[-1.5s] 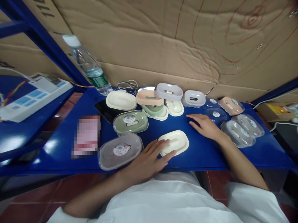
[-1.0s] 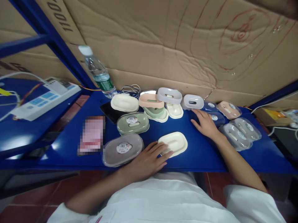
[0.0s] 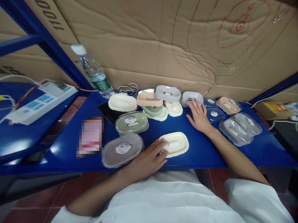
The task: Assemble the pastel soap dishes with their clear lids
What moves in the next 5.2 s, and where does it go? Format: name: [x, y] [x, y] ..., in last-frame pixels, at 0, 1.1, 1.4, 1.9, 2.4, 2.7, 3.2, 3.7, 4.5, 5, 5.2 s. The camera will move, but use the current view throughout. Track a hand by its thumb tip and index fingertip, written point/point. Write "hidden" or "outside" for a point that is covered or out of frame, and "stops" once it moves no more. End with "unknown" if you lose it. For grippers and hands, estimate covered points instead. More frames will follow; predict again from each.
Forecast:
cream soap dish base: [174, 144] [172, 154] hidden hidden hidden hidden hidden hidden hidden hidden hidden
lavender slotted soap dish: [192, 98] [171, 138] [172, 137] [172, 137] [171, 137] [171, 139] [170, 139] [170, 137] [167, 136] [171, 136] [182, 133]
clear lid with sticker: [215, 115] [215, 115] [215, 115] [212, 115] [200, 117] [186, 122] [188, 122] [171, 132] [168, 135] [172, 135] [182, 131]
left hand: [165, 160]/[167, 154] [161, 156]/[172, 149] [162, 156]/[171, 148] [160, 156]/[171, 149] [162, 159]/[171, 150] [162, 159]/[171, 151] [163, 158]/[166, 154] [163, 159]/[171, 149] [162, 159]/[170, 148] [163, 159]/[174, 149] [162, 160]/[174, 150]
right hand: [188, 115]/[187, 103] [176, 156]/[171, 150] [174, 151]/[170, 149] [210, 118]/[215, 112] [198, 124]/[196, 117] [188, 134]/[180, 123] [191, 132]/[186, 117] [177, 145]/[171, 128] [174, 152]/[166, 133] [179, 150]/[169, 134] [191, 142]/[182, 130]

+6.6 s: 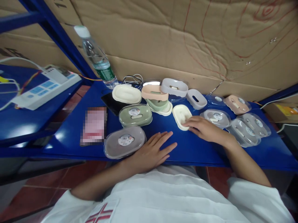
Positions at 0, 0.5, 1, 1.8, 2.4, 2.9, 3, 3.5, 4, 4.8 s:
cream soap dish base: [183, 117] [172, 138] [175, 146] hidden hidden hidden hidden hidden hidden hidden
lavender slotted soap dish: [197, 99] [196, 101] [181, 130] [176, 140] [176, 142] [176, 144] [176, 144] [174, 139] [173, 138] [200, 105]
clear lid with sticker: [217, 100] [217, 100] [217, 100] [217, 100] [203, 105] [177, 121] [177, 122] [175, 134] [174, 136] [201, 103]
left hand: [168, 155]/[176, 145] [161, 153]/[173, 149] [165, 152]/[173, 141] [163, 152]/[172, 147] [166, 154]/[172, 148] [165, 154]/[167, 151] [165, 154]/[167, 152] [163, 151]/[169, 145] [163, 149]/[173, 139] [166, 154]/[174, 144]
right hand: [187, 129]/[181, 128] [194, 111]/[194, 103] [190, 142]/[183, 136] [181, 149]/[175, 144] [199, 105]/[202, 99] [183, 132]/[181, 118] [183, 132]/[181, 120] [183, 149]/[176, 128] [178, 152]/[171, 130] [189, 121]/[186, 113]

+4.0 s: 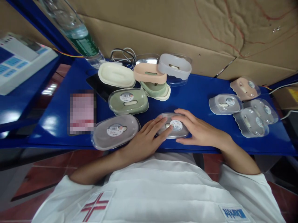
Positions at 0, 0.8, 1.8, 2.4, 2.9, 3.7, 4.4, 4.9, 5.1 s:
lavender slotted soap dish: [172, 127] [205, 89] [216, 84] stops
clear lid with sticker: [173, 125] [207, 86] [219, 81] stops
cream soap dish base: [163, 95] [163, 95] [171, 111] [180, 141] [180, 140] [180, 140] [180, 140] [177, 136] [175, 132]
green slotted soap dish: [155, 89] [155, 89] [155, 89] [155, 89] [155, 89] [155, 89] [166, 108] [177, 102] [177, 102]
left hand: [161, 138]/[172, 128] [164, 142]/[173, 132] [165, 142]/[173, 132] [165, 143]/[169, 136] [165, 144]/[169, 136] [165, 144]/[169, 137] [165, 144]/[170, 136] [164, 143]/[163, 138] [163, 141]/[161, 137]
right hand: [177, 141]/[170, 118] [190, 107]/[187, 99] [175, 120]/[172, 118] [173, 118]/[165, 107] [172, 118]/[164, 107] [173, 118]/[165, 111] [173, 116]/[171, 108] [197, 95]/[193, 103] [197, 98]/[195, 105]

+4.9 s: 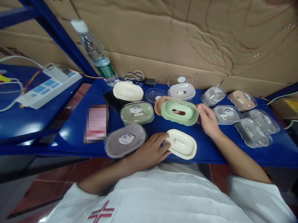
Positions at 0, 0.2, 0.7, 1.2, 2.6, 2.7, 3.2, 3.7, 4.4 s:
cream soap dish base: [181, 144] [179, 139] [178, 144] [175, 145] hidden hidden hidden hidden hidden
green slotted soap dish: [180, 112] [180, 112] [179, 132] [180, 133] [181, 135] [180, 135] [181, 140] [181, 138] [181, 134]
clear lid with sticker: [157, 95] [157, 95] [157, 95] [157, 95] [157, 95] [157, 95] [157, 95] [153, 92] [187, 131]
peach slotted soap dish: [160, 106] [160, 106] [160, 106] [160, 106] [169, 114] [170, 114] [181, 118] [175, 112] [175, 112]
left hand: [169, 151]/[168, 146] [168, 149]/[166, 145] [166, 147]/[174, 143] [166, 149]/[169, 149] [169, 151]/[173, 144] [169, 150]/[171, 146] [169, 150]/[171, 147] [169, 150]/[171, 145] [166, 147]/[175, 141]
right hand: [197, 106]/[194, 113] [197, 108]/[196, 115] [198, 141]/[196, 138] [195, 147]/[193, 146] [188, 121]/[179, 116] [187, 122]/[181, 119] [187, 110]/[183, 108] [160, 94]/[160, 96] [193, 118]/[186, 117]

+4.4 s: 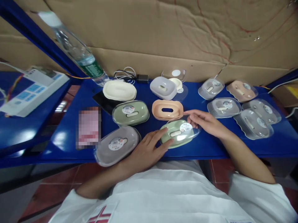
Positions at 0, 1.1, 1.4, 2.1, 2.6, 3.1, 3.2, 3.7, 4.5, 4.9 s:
green slotted soap dish: [177, 133] [176, 134] [177, 134] [196, 103] stops
clear lid with sticker: [183, 129] [179, 131] [180, 131] [198, 100] stops
peach slotted soap dish: [168, 110] [168, 110] [168, 110] [168, 110] [161, 110] [172, 140] [171, 138] [169, 138] [180, 154] [182, 147]
cream soap dish base: [176, 85] [176, 85] [176, 85] [176, 85] [176, 85] [176, 85] [176, 85] [175, 84] [180, 126] [172, 123]
left hand: [163, 147]/[172, 140] [161, 146]/[173, 137] [164, 146]/[174, 136] [166, 149]/[173, 137] [165, 148]/[173, 136] [163, 146]/[174, 137] [163, 146]/[173, 138] [162, 145]/[173, 138] [167, 160]/[174, 157] [163, 156]/[171, 154]
right hand: [189, 115]/[183, 114] [184, 133]/[176, 122] [187, 145]/[176, 127] [195, 120]/[189, 113] [175, 126]/[166, 119] [182, 121]/[175, 119] [182, 120]/[175, 117] [180, 91]/[174, 84] [193, 132]/[188, 129] [185, 139]/[180, 137]

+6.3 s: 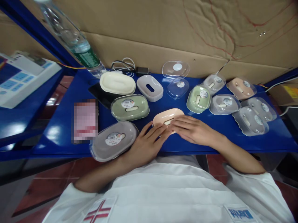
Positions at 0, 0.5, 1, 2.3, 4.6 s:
peach slotted soap dish: [169, 121] [169, 122] [175, 134] [176, 136] [165, 119]
clear lid with sticker: [178, 87] [177, 88] [174, 106] [173, 130] [165, 116]
left hand: [162, 140]/[171, 131] [166, 141]/[168, 133] [166, 147]/[169, 145] [167, 143]/[172, 132] [107, 152]/[110, 149]
right hand: [178, 134]/[167, 130] [169, 103]/[172, 87] [175, 119]/[174, 114] [181, 151]/[169, 142] [168, 132]/[162, 115]

